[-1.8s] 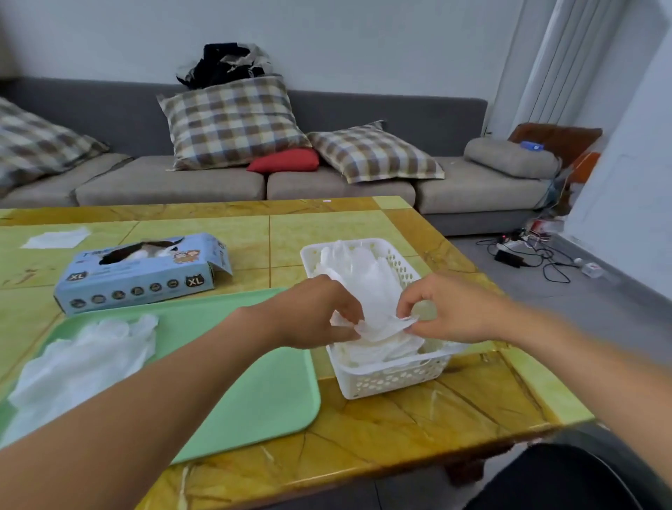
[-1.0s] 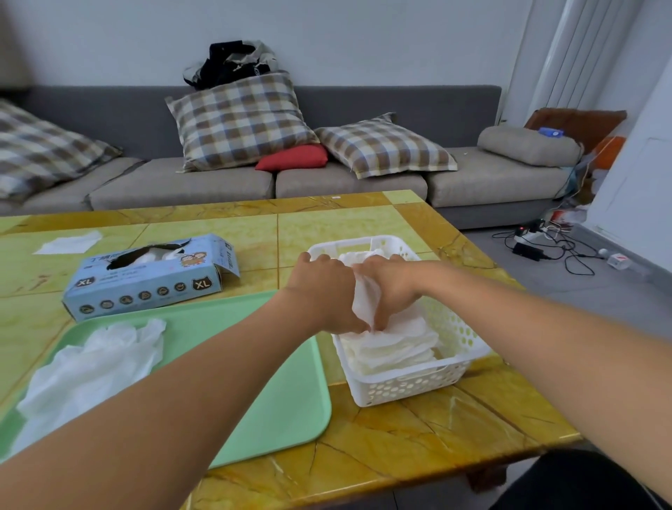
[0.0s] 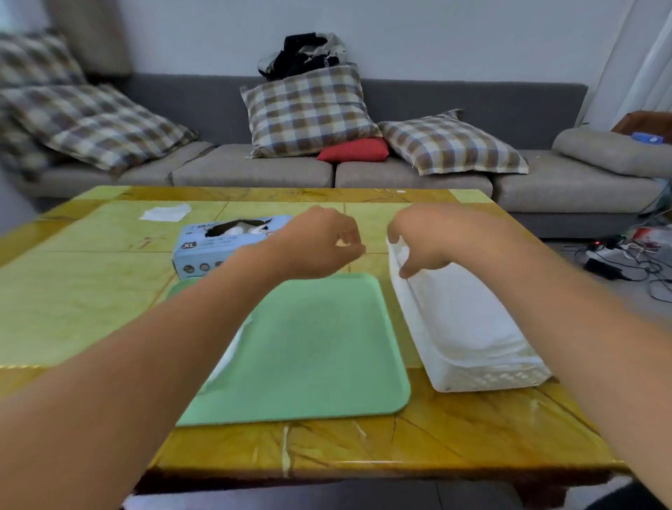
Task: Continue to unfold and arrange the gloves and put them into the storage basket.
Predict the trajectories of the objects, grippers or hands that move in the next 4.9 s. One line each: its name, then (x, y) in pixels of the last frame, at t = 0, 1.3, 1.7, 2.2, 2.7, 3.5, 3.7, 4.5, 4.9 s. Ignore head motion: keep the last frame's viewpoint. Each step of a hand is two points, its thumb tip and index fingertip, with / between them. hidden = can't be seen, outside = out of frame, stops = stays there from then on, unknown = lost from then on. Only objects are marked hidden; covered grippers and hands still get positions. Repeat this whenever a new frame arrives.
white disposable glove: hidden (224, 347) (281, 303) (285, 239) (310, 332) (305, 349) (309, 371) stops
white disposable glove: hidden hidden hidden (180, 324) (180, 324) (180, 324) (180, 324) (222, 307) (226, 315)
left hand: (362, 251)/(357, 253) (206, 357)/(224, 293) (273, 262)/(272, 264) (272, 195)/(272, 193) (298, 386)/(299, 371) (287, 376)/(294, 310) (208, 305)/(210, 257) (231, 343)/(233, 294) (211, 312)/(221, 311)
right hand: (401, 277)/(397, 245) (281, 336)/(282, 351) (304, 240)/(281, 263) (311, 196)/(303, 197) (350, 357)/(340, 350) (316, 325)/(317, 287) (254, 318)/(248, 303) (250, 284)/(240, 302) (269, 305)/(270, 308)

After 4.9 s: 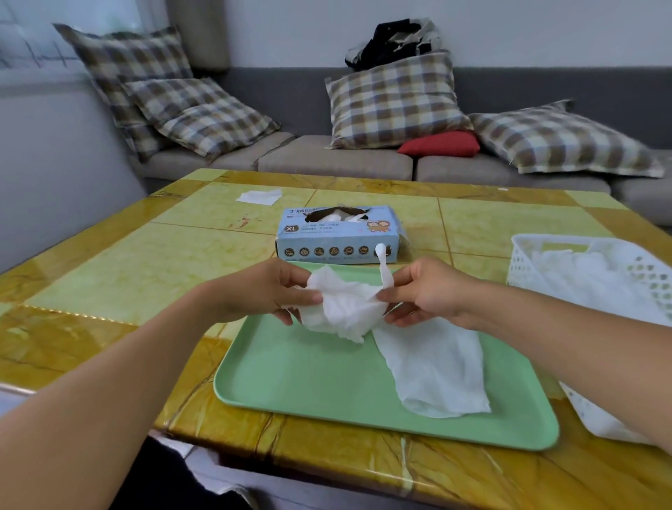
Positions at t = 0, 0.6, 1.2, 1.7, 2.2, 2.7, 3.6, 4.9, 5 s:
white disposable glove: (344, 305) (352, 298) (438, 276) (441, 307) (451, 299) (453, 295) (438, 320) (442, 344) (443, 343)
left hand: (322, 299)/(331, 299) (362, 272)/(350, 272) (376, 272)/(341, 233) (431, 255)/(421, 260) (436, 259)/(440, 254) (428, 240)/(429, 234) (410, 346)/(427, 346) (436, 356)/(408, 297) (436, 354)/(411, 297)
right hand: (379, 299)/(378, 303) (370, 299)/(370, 285) (425, 227)/(406, 233) (415, 303)/(392, 285) (452, 222)/(420, 243) (453, 238)/(423, 250) (457, 341)/(453, 347) (449, 299)/(456, 299) (453, 301)/(458, 297)

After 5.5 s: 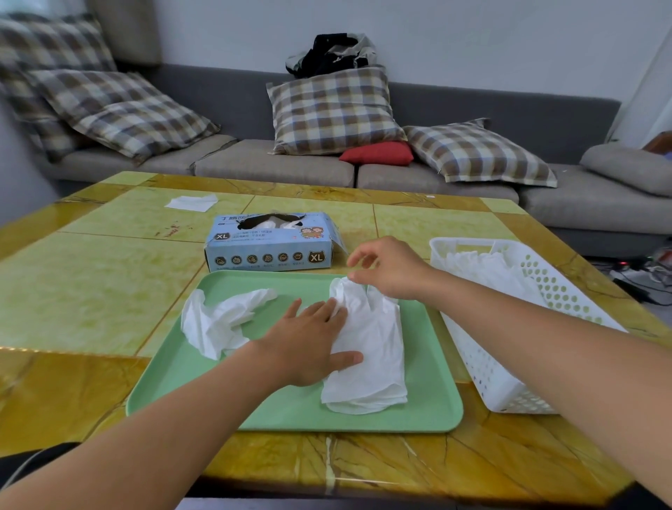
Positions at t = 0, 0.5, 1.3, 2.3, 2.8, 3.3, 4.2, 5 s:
white disposable glove: (365, 403) (365, 403) (365, 403) (365, 352) (371, 306) (422, 273) (563, 150) (560, 309)
white disposable glove: (368, 342) (368, 341) (369, 341) (364, 338) (368, 298) (415, 267) (559, 145) (557, 302)
left hand: (359, 352)/(345, 302) (362, 354)/(343, 300) (362, 354)/(359, 301) (370, 427)/(360, 388) (377, 283)/(376, 287) (430, 198)/(437, 205) (573, 76)/(583, 82) (555, 337)/(545, 344)
right hand: (349, 274)/(352, 267) (362, 286)/(375, 286) (338, 302)/(348, 296) (382, 402)/(381, 387) (401, 240)/(386, 267) (445, 204)/(417, 214) (613, 96)/(600, 87) (601, 319)/(588, 341)

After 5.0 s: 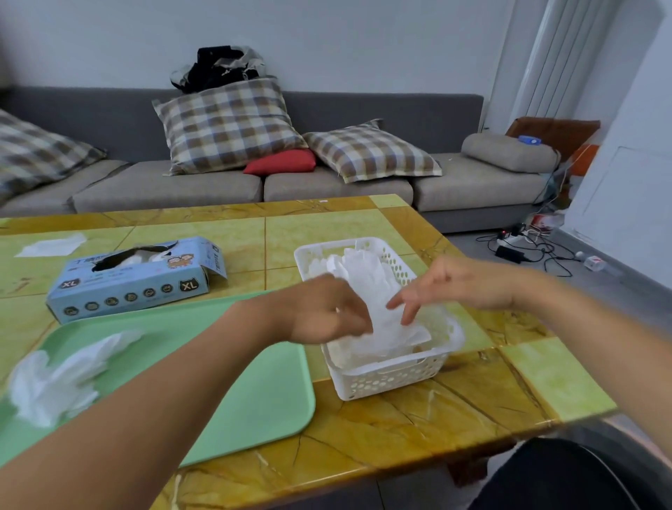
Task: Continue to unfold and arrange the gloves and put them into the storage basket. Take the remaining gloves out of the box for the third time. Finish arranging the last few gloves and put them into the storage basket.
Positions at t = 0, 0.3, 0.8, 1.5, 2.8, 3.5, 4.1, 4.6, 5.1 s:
white disposable glove: (373, 300) (355, 315) (336, 295) hidden hidden hidden hidden hidden hidden
white disposable glove: (371, 294) (354, 310) (334, 293) hidden hidden hidden hidden hidden hidden
white disposable glove: (63, 379) (63, 379) (64, 388) (192, 376) (192, 376) (192, 376) (192, 376) (196, 382) (184, 315)
light blue glove box: (134, 279) (134, 279) (134, 279) (108, 284) (87, 261) (44, 258) (37, 294) (28, 300) (28, 300)
bunch of white gloves: hidden hidden hidden (134, 265) (99, 248) (95, 203) (83, 361) (79, 356) (100, 356)
left hand: (363, 327)/(372, 332) (342, 309)/(335, 306) (11, 355)/(44, 340) (57, 293)/(60, 305) (21, 250)/(40, 266) outside/(15, 284) outside/(23, 327) (23, 289)/(16, 334) (135, 356)/(116, 316)
right hand: (397, 303)/(400, 322) (364, 353)/(336, 297) (79, 425)/(71, 371) (101, 264)/(126, 264) (72, 273)/(79, 265) (88, 206)/(95, 197) (78, 350)/(67, 324) (172, 402)/(188, 369) (199, 287)/(180, 299)

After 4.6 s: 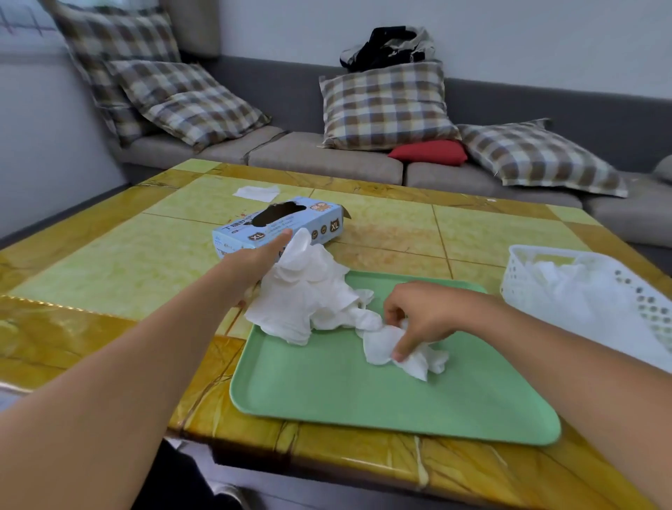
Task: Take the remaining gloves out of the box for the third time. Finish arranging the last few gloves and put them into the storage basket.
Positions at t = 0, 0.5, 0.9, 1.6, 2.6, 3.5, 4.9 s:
white disposable glove: (402, 349) (427, 285) (472, 312) (464, 313) (455, 301) (474, 282) (476, 362)
bunch of white gloves: (304, 292) (331, 298) (339, 305) stops
left hand: (293, 224)/(258, 259) (356, 307)/(336, 266) (439, 229)/(400, 228) (471, 250)/(507, 274) (418, 293)/(451, 299) (456, 221)/(472, 234) (456, 404)/(462, 410)
right hand: (392, 362)/(399, 335) (463, 263)/(435, 269) (491, 246)/(466, 242) (488, 261)/(462, 262) (489, 289)/(476, 274) (510, 229)/(503, 210) (491, 388)/(501, 400)

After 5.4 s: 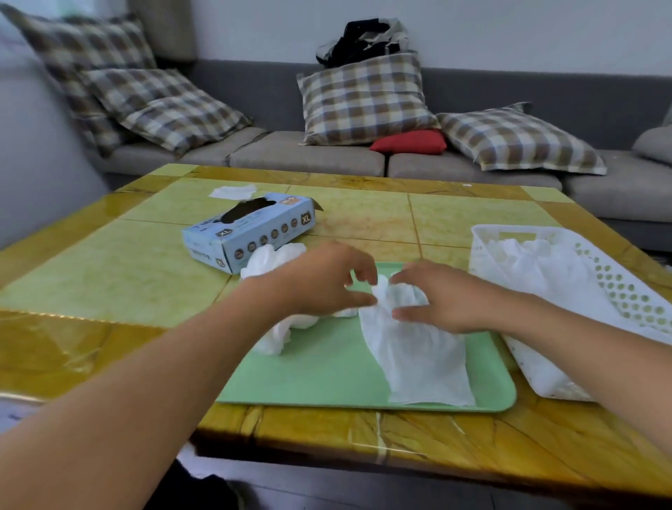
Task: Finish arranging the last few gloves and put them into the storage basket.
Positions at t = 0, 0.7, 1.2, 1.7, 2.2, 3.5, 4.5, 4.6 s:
bunch of white gloves: (275, 294) (260, 306) (275, 311) (291, 297) (295, 278) stops
white disposable glove: hidden (284, 287) (337, 273) (435, 244) (402, 273) (412, 259) (427, 310) (430, 285)
left hand: (375, 300)/(375, 286) (262, 317)/(279, 267) (278, 291)/(273, 282) (272, 286)/(269, 260) (440, 241)/(441, 217) (407, 220)/(424, 229) (418, 245)/(419, 259) (415, 214)/(419, 223)
right hand: (393, 317)/(391, 283) (292, 299)/(292, 309) (364, 258)/(349, 275) (447, 183)/(420, 194) (438, 200)/(404, 206) (440, 220)/(435, 151) (442, 263)/(436, 253) (443, 226)/(439, 218)

